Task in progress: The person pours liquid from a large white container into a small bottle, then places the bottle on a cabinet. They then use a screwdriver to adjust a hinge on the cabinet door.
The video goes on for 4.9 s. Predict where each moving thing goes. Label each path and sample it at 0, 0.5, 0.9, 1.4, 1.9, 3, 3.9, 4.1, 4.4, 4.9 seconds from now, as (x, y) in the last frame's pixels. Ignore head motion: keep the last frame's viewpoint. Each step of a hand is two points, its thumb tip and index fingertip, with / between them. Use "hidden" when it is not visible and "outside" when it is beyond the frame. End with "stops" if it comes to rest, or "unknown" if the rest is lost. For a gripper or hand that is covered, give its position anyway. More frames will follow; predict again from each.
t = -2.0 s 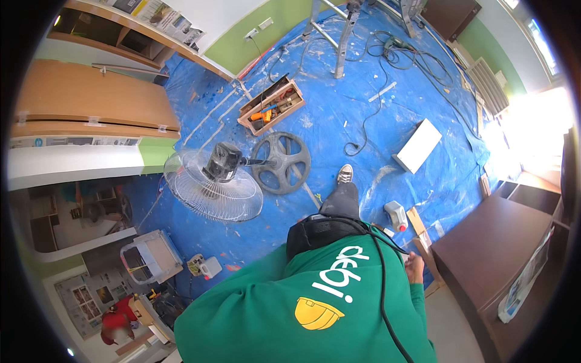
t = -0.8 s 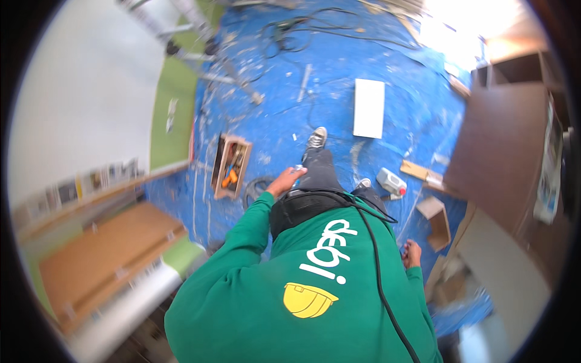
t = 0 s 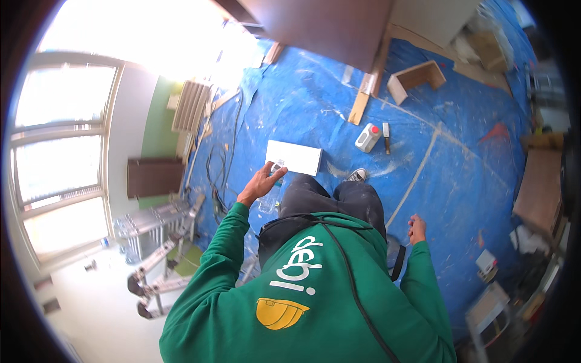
small clear plastic bottle: (271, 186) (354, 118) (299, 126) (245, 104) (349, 120) hidden (348, 132) (354, 126) (349, 131) (342, 134)
left hand: (286, 170)/(277, 165) (353, 131)/(361, 111) (290, 128)/(300, 127) (254, 121)/(260, 127) (348, 122)/(353, 123) (338, 136)/(343, 135) (346, 138)/(351, 133) (355, 133)/(358, 127) (350, 138)/(355, 132) (338, 141)/(349, 136)
right hand: (415, 213)/(410, 217) (387, 201)/(384, 198) (320, 177)/(322, 176) (300, 188)/(296, 182) (363, 138)/(369, 145) (379, 143)/(386, 145) (377, 151)/(385, 149) (378, 146)/(388, 145) (382, 132)/(391, 132) (392, 140)/(401, 144)

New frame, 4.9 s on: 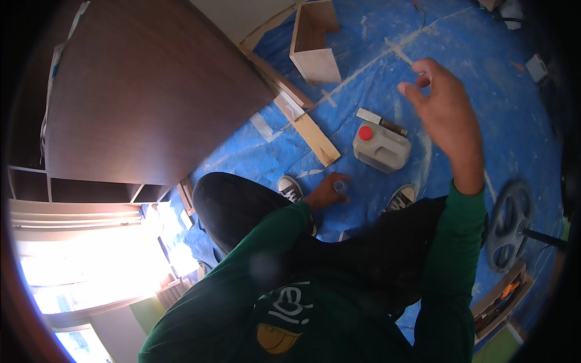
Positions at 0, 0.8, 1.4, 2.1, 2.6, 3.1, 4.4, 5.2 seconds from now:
small clear plastic bottle: (340, 189) (333, 186) (336, 179) (358, 173) (359, 171) (355, 178) (350, 150) (333, 139)
small translucent bottle cap: (422, 75) (426, 89) (430, 88) (417, 102) (404, 109) hidden hidden hidden
left hand: (347, 201)/(349, 180) (337, 202)/(336, 171) (333, 210)/(327, 177) (360, 185)/(359, 163) (361, 186)/(358, 160) (353, 195)/(346, 159) (358, 158)/(346, 142) (344, 141)/(330, 131)
right hand: (405, 85)/(419, 71) (405, 89)/(415, 74) (410, 90)/(418, 78) (398, 111)/(407, 98) (389, 117)/(396, 105) (374, 126)/(389, 120) (369, 138)/(369, 122) (366, 137)/(375, 126)

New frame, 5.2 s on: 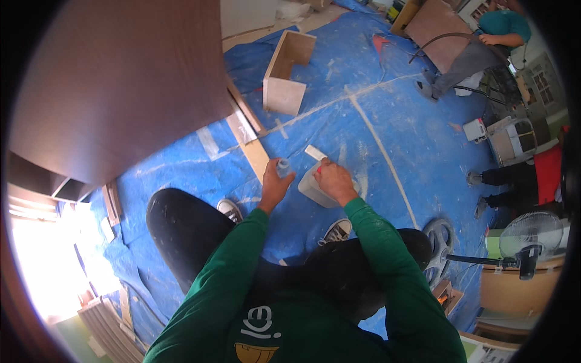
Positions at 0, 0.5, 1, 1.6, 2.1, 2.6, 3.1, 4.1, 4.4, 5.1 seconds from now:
small clear plastic bottle: (282, 170) (275, 164) (276, 161) (277, 154) (292, 170) (323, 142) (331, 150) (340, 169) (341, 171) (340, 175)
large white plastic jug: (320, 186) (320, 186) (320, 186) (320, 186) (328, 185) (379, 175) (409, 200) (401, 211) stops
red screw cap: (320, 170) (294, 214) (313, 221) stops
left hand: (294, 173)/(281, 161) (287, 165)/(272, 155) (288, 162)/(274, 150) (293, 158)/(276, 144) (302, 181)/(286, 162) (334, 163)/(322, 130) (345, 171)/(337, 133) (347, 188)/(348, 150) (346, 190)/(348, 154) (345, 193)/(348, 159)
right hand: (316, 173)/(325, 164) (293, 217)/(295, 208) (316, 187)/(323, 186) (323, 210)/(332, 197) (331, 182)/(338, 171) (385, 157)/(396, 135) (412, 179)/(408, 150) (400, 199)/(396, 173) (400, 202)/(395, 175) (396, 203)/(392, 178)

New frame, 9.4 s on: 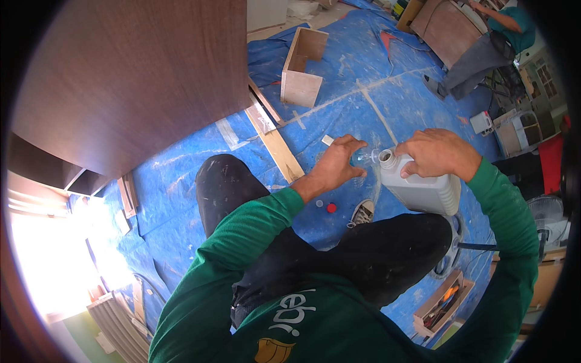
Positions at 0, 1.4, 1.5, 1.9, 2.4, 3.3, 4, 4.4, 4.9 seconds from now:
small clear plastic bottle: (359, 158) (357, 157) (357, 157) (357, 157) (357, 157) hidden (358, 156) (358, 142) (330, 141)
large white plastic jug: (419, 185) (420, 184) (420, 185) (420, 184) (420, 184) (420, 184) (418, 182) (405, 167) (392, 163)
right hand: (408, 177)/(402, 156) (406, 176)/(401, 156) (406, 176)/(400, 156) (405, 176)/(401, 156) (405, 176)/(399, 156) (405, 177)/(400, 157) (406, 174)/(401, 154) (410, 156)/(406, 135) (394, 155)/(392, 137)

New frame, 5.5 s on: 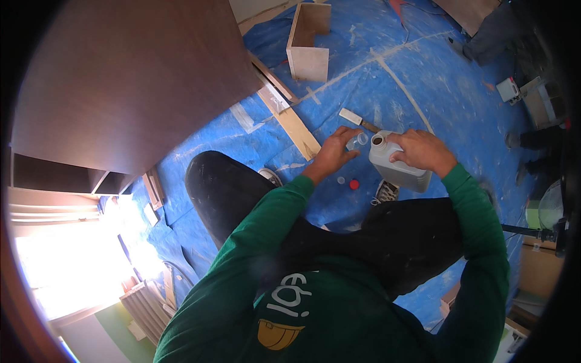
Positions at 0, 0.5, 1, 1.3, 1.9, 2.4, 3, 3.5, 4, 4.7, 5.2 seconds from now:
small clear plastic bottle: (353, 143) (353, 150) (353, 154) (353, 155) (358, 156) (358, 153) (361, 156) (364, 154) (347, 139) (336, 147) (337, 148)
large white plastic jug: (400, 162) (404, 168) (406, 172) (406, 172) (407, 173) (406, 172) (408, 173) (407, 172) (384, 154) (382, 150) (388, 149)
left hand: (359, 155)/(361, 131) (357, 161)/(365, 140) (358, 166)/(368, 146) (358, 167)/(368, 148) (360, 168)/(369, 148) (361, 166)/(370, 146) (363, 168)/(373, 149) (365, 166)/(372, 145) (354, 150)/(347, 129) (342, 154)/(337, 136) (341, 158)/(337, 137)
right hand: (395, 160)/(391, 142) (392, 166)/(388, 149) (393, 170)/(389, 155) (392, 170)/(392, 158) (392, 169)/(392, 157) (393, 168)/(395, 158) (394, 172)/(396, 161) (395, 168)/(394, 155) (393, 158)/(395, 138) (394, 153)/(397, 131) (348, 189)/(353, 179)

